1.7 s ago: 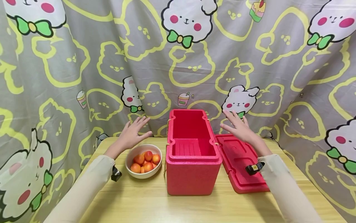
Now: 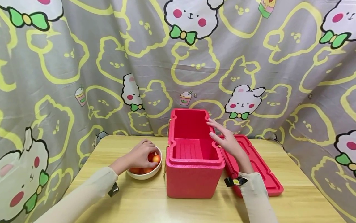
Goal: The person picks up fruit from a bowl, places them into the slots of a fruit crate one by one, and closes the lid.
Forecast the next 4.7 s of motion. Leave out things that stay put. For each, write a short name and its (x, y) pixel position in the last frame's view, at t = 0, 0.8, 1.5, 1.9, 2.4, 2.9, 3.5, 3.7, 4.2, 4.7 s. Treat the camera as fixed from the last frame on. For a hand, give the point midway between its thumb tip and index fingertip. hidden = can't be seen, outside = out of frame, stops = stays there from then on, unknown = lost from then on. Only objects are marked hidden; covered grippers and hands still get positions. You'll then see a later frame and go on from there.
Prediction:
small yellow-orange fruit: (156, 159) (156, 154) (155, 125) (159, 111) (179, 110) (190, 120) (188, 123) (187, 124) (190, 141) (190, 141)
left hand: (157, 161) (158, 156) (155, 126) (159, 112) (178, 111) (188, 121) (186, 124) stops

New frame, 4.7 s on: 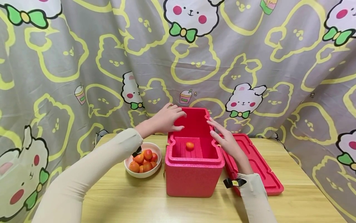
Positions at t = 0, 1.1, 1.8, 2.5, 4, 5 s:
small red-orange fruit: (147, 154) (147, 154) (147, 154) (148, 153) (151, 138) (168, 108)
left hand: (184, 123) (152, 143) (149, 155) (150, 156) (152, 139) (170, 110)

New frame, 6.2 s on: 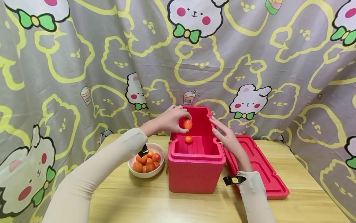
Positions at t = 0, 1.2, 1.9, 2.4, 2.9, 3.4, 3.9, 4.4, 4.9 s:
small red-orange fruit: (187, 125) (181, 149) stops
small orange fruit: (141, 159) (141, 159) (141, 159) (141, 159) (141, 159) (142, 157) (143, 155) (146, 151) (147, 143)
left hand: (189, 126) (185, 126) (165, 126) (152, 139) (146, 152) (144, 159) (144, 160) (147, 155) (149, 146)

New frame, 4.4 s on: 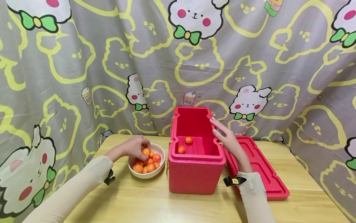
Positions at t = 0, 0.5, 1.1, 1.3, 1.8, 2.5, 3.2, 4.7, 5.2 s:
small orange fruit: (146, 152) (147, 144) (153, 128) (156, 123) (167, 116) (185, 118) (184, 123) hidden hidden
left hand: (147, 156) (149, 147) (156, 130) (159, 125) (170, 118) (188, 120) (187, 126) (187, 124) (174, 120)

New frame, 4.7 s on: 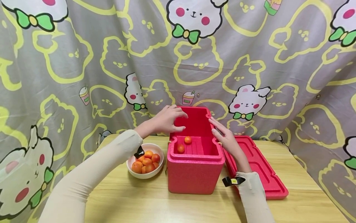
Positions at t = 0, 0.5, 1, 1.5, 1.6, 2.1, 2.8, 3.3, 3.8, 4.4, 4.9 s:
small red-orange fruit: (156, 159) (156, 159) (156, 159) (156, 159) (156, 159) (156, 159) (155, 158) (154, 157) (154, 157) (152, 149) (152, 143)
left hand: (186, 124) (173, 120) (159, 132) (154, 145) (154, 146) (155, 154) (155, 159) (155, 158) (156, 158) (153, 151) (153, 145)

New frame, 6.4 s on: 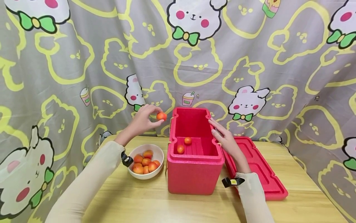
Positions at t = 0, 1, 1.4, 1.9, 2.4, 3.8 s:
small red-orange fruit: (162, 116) (178, 118) (183, 122) (185, 127) (186, 130) (183, 152)
left hand: (163, 118) (179, 118) (184, 123) (186, 128) (186, 131) (173, 124)

